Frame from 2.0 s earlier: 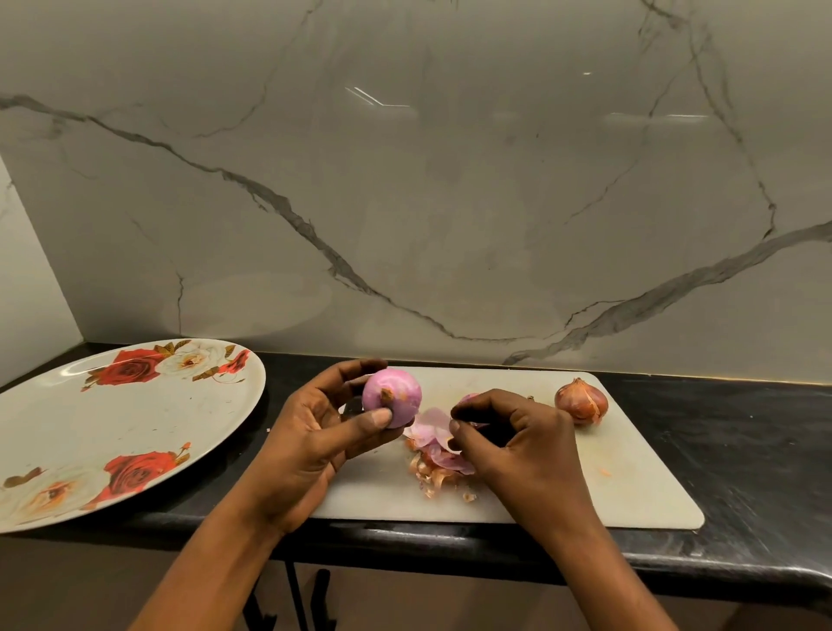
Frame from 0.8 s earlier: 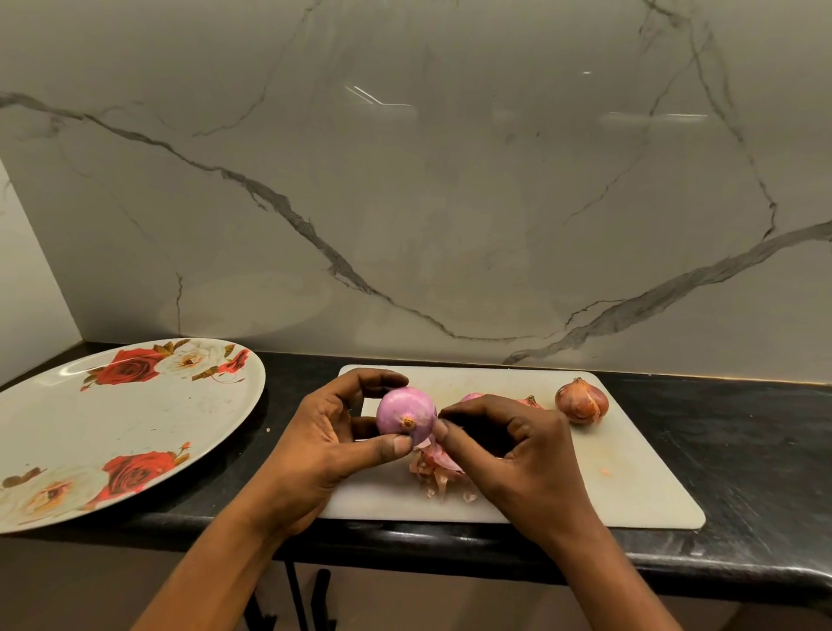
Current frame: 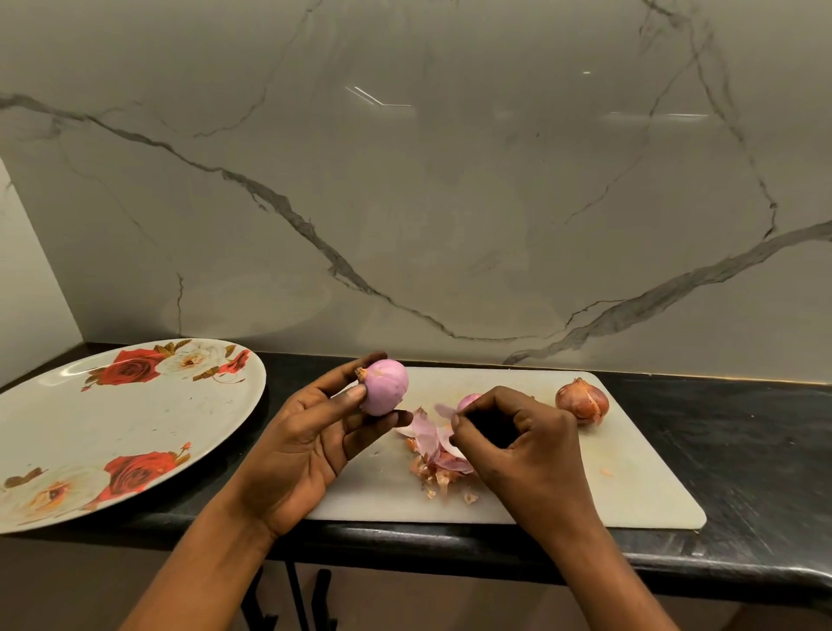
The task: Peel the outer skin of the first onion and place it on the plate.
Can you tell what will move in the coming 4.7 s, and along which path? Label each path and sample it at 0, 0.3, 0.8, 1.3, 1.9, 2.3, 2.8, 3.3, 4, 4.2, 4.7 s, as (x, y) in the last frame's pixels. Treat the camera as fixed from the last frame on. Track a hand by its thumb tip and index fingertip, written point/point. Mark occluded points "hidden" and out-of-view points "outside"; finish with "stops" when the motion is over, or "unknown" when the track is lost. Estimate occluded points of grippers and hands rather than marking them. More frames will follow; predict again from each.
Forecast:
peeled purple onion: (382, 386) (379, 385) (302, 361) (324, 392) (378, 383) (383, 387) (382, 389) (383, 391) (375, 392) stops
left hand: (373, 387)/(389, 359) (356, 385)/(385, 362) (281, 355)/(332, 361) (306, 377)/(355, 401) (356, 361)/(397, 385) (365, 365)/(400, 382) (362, 364)/(401, 387) (363, 368)/(402, 384) (357, 361)/(398, 385) stops
right hand: (457, 423)/(458, 423) (454, 428)/(445, 406) (447, 432)/(439, 409) (400, 440)/(393, 393) (395, 395)/(399, 362) (398, 404)/(401, 367) (400, 406)/(401, 367) (402, 405)/(404, 366) (404, 406)/(402, 381) (402, 409)/(401, 379) (422, 385)/(416, 382)

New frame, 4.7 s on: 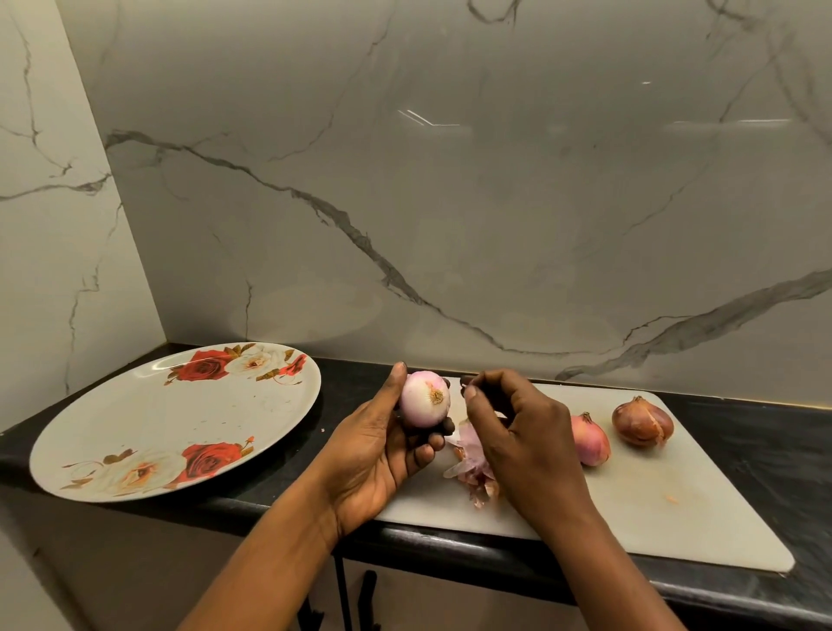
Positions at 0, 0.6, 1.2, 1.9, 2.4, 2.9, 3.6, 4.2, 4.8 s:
left hand: (405, 364)/(449, 393) (425, 373)/(457, 388) (425, 373)/(453, 383) (423, 383)/(453, 385) (422, 383)/(454, 380) (423, 383)/(451, 379) (421, 384)/(451, 379) (422, 381)/(450, 377) (415, 379)/(443, 380)
right hand: (471, 393)/(466, 390) (452, 412)/(447, 392) (457, 410)/(454, 387) (476, 403)/(470, 391) (461, 410)/(456, 397) (460, 410)/(456, 405) (450, 406)/(451, 383) (453, 405)/(454, 394) (459, 407)/(454, 408)

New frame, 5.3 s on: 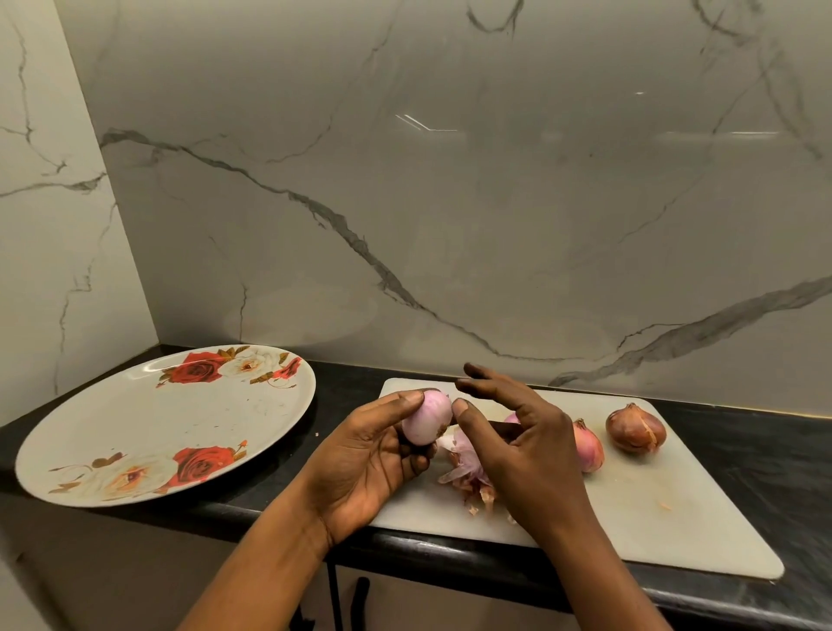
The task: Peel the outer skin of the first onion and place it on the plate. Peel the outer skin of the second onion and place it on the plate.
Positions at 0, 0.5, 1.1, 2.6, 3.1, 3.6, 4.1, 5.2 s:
peeled purple onion: (426, 416) (426, 413) (250, 382) (230, 406) stops
small pinkish-red onion: (512, 420) (512, 420) (512, 420) (512, 420) (527, 374) (516, 359) (516, 365) (496, 347)
left hand: (426, 399)/(448, 399) (418, 396)/(445, 392) (273, 386)/(259, 354) (506, 387)/(505, 369) (515, 366)/(508, 364) (510, 405)/(510, 357) (503, 400)/(510, 360) (485, 358)/(493, 342)
right hand: (459, 406)/(458, 382) (479, 399)/(475, 390) (447, 434)/(437, 418) (525, 406)/(514, 383) (507, 396)/(505, 389) (511, 377)/(500, 373) (524, 378)/(505, 373) (521, 351)/(510, 344)

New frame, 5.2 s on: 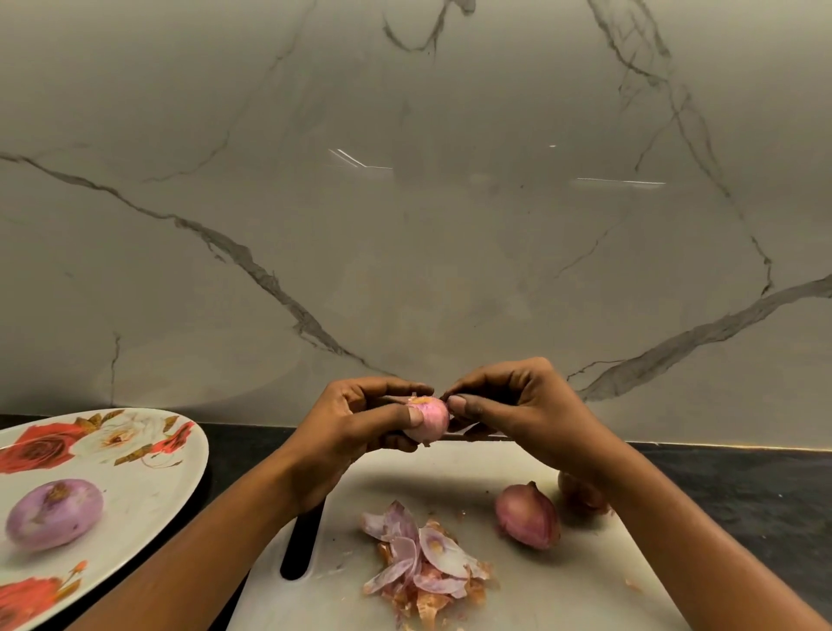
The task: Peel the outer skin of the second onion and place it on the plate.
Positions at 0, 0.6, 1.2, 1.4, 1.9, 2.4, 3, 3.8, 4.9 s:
small pinkish-red onion: (425, 419) (421, 418) (427, 426) (427, 430) (425, 426) (420, 422) (412, 417) (402, 398) (410, 432)
left hand: (418, 416)/(428, 393) (407, 386)/(427, 416) (424, 407)/(429, 431) (423, 411)/(431, 435) (421, 408)/(431, 429) (417, 394)/(430, 427) (411, 389)/(422, 425) (393, 372)/(410, 405) (417, 404)/(421, 433)
right hand: (460, 402)/(448, 395) (453, 418)/(439, 393) (440, 422)/(422, 406) (440, 423)/(424, 405) (438, 422)/(422, 398) (451, 413)/(431, 391) (437, 414)/(427, 393) (451, 409)/(441, 400) (440, 428)/(425, 401)

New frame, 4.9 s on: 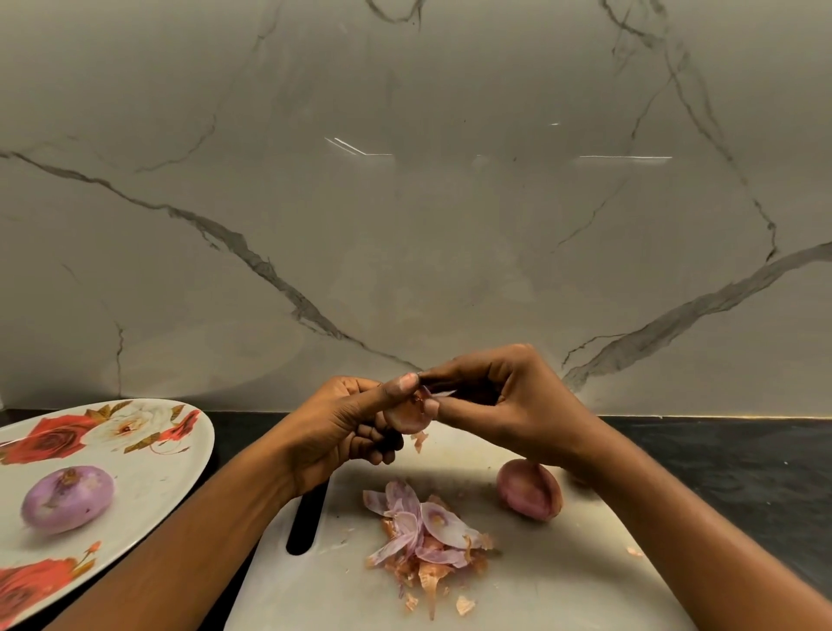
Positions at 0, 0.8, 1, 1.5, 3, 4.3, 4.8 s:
left hand: (414, 382)/(421, 412) (421, 383)/(417, 417) (425, 405)/(412, 423) (424, 387)/(419, 416) (410, 385)/(416, 398) (414, 369)/(423, 401) (422, 382)/(427, 415)
right hand: (439, 405)/(423, 380) (438, 389)/(429, 373) (435, 403)/(420, 389) (450, 387)/(428, 381) (449, 389)/(431, 374) (431, 397)/(422, 390) (433, 413)/(422, 401)

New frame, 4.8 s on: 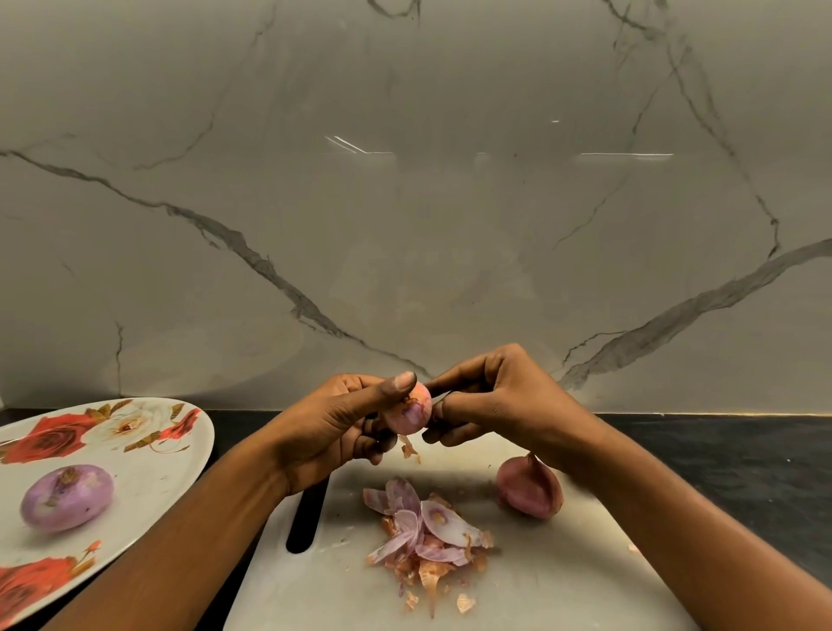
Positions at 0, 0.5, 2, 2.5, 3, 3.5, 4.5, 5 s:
small pinkish-red onion: (407, 407) (405, 406) (405, 422) (400, 406) (404, 425) (415, 399) (417, 421) (420, 421)
left hand: (422, 379)/(427, 413) (419, 379)/(424, 409) (417, 385)/(425, 417) (405, 375)/(420, 405) (416, 389)/(417, 418) (406, 388)/(421, 390) (417, 409)/(428, 404) (419, 407)/(429, 409)
right hand: (433, 411)/(422, 398) (429, 412)/(420, 394) (431, 412)/(420, 401) (443, 393)/(425, 384) (428, 415)/(413, 396) (447, 386)/(434, 375) (430, 414)/(419, 390) (444, 402)/(423, 392)

